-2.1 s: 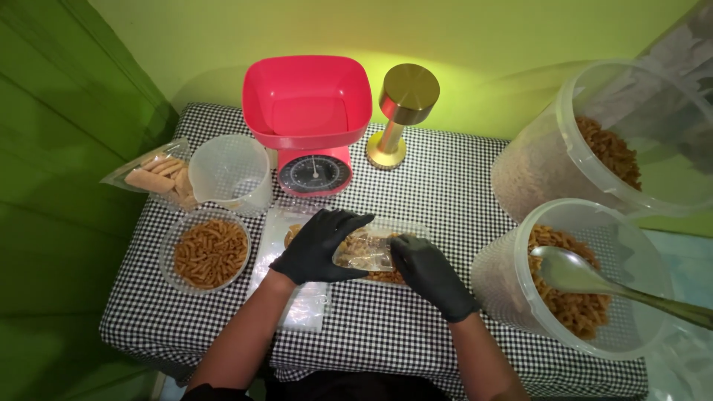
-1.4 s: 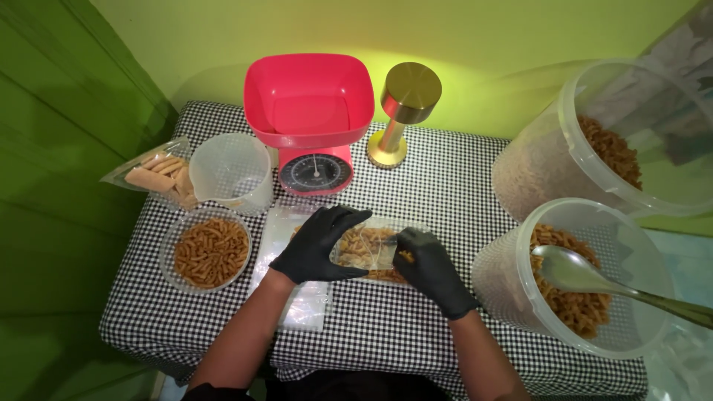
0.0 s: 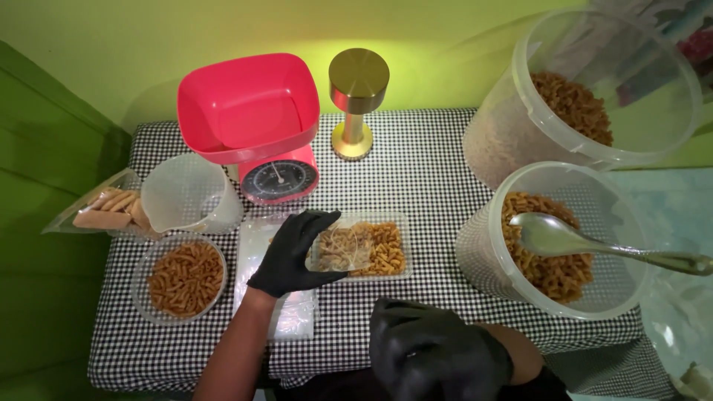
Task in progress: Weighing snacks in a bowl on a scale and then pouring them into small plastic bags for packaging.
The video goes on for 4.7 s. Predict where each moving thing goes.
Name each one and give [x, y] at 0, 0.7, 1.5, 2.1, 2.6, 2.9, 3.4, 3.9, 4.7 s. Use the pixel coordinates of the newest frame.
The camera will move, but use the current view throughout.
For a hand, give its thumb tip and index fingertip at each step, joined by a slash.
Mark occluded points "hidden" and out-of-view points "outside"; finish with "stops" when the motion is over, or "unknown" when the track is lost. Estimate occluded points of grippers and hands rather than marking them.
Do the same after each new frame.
right hand: outside [361, 251]/[365, 246] [361, 243]/[358, 236] [361, 259]/[362, 254] [367, 246]/[370, 233] [369, 264]/[366, 245] [376, 237]/[380, 225] [366, 266]/[361, 252] [360, 266]/[362, 248]

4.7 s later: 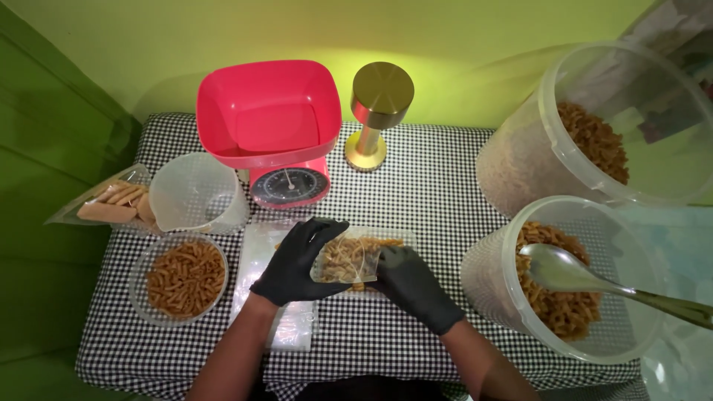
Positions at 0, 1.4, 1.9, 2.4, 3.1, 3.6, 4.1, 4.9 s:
right hand: [364, 281]/[367, 262] [398, 240]/[392, 230] [367, 275]/[371, 260] [385, 249]/[381, 233] [388, 245]/[390, 235] [393, 241]/[389, 229] [363, 278]/[360, 254] [384, 250]/[379, 238]

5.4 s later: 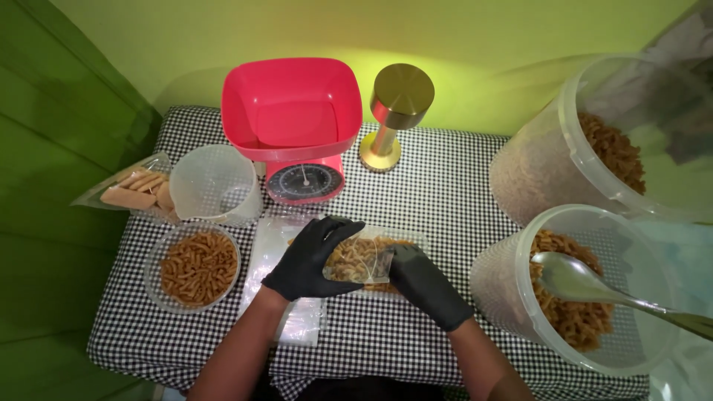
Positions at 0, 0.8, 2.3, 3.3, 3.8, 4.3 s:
right hand: [382, 274]/[379, 261] [391, 251]/[385, 243] [390, 252]/[390, 242] [376, 259]/[372, 245] [368, 276]/[367, 259] [387, 256]/[387, 248]

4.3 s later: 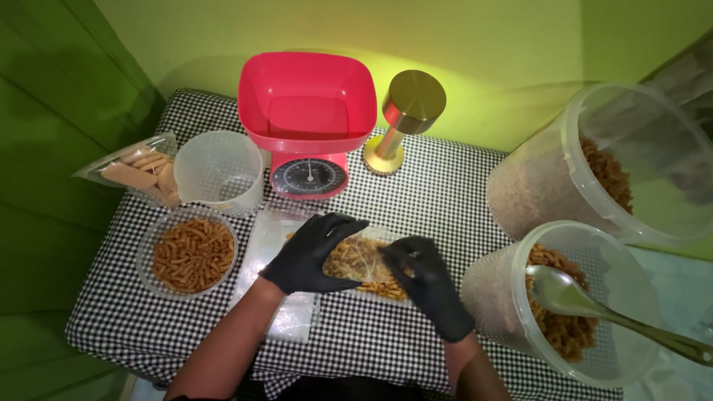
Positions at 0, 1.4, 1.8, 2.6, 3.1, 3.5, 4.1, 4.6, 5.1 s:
right hand: [390, 256]/[391, 247] [387, 263]/[386, 252] [380, 276]/[375, 257] [384, 264]/[384, 249] [374, 275]/[372, 252] [401, 247]/[402, 236] [395, 260]/[392, 246] [375, 270]/[374, 258] [399, 248]/[400, 234]

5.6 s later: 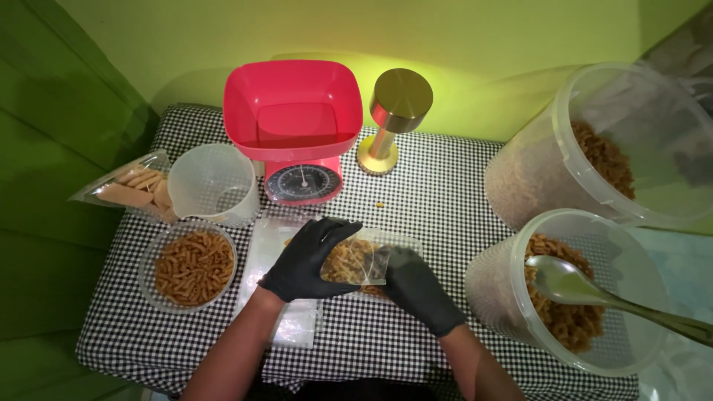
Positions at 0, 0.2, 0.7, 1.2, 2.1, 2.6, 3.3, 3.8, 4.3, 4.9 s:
right hand: [377, 279]/[372, 255] [369, 280]/[367, 264] [384, 255]/[385, 246] [389, 255]/[389, 246] [379, 277]/[377, 261] [405, 244]/[411, 234] [385, 208]/[382, 199] [386, 209]/[387, 198] [360, 279]/[364, 255] [374, 253]/[376, 240]

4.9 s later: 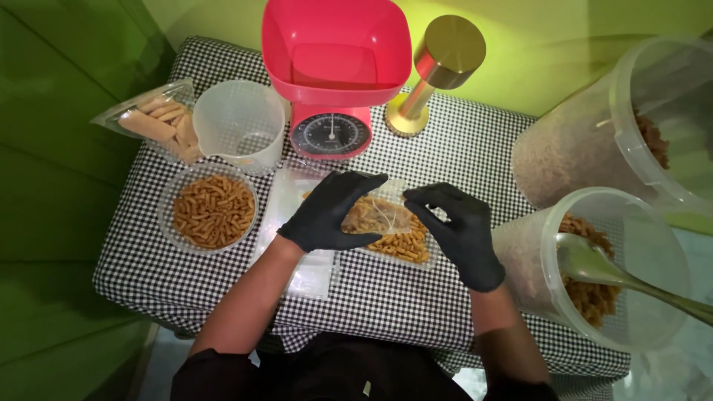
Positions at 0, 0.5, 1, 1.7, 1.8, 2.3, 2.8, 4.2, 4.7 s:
right hand: [404, 208]/[409, 195] [405, 199]/[412, 187] [376, 245]/[377, 226] [409, 197]/[416, 184] [405, 198]/[412, 190] [370, 238]/[374, 228] [420, 208]/[421, 188] [372, 238]/[373, 222] [424, 208]/[425, 191]

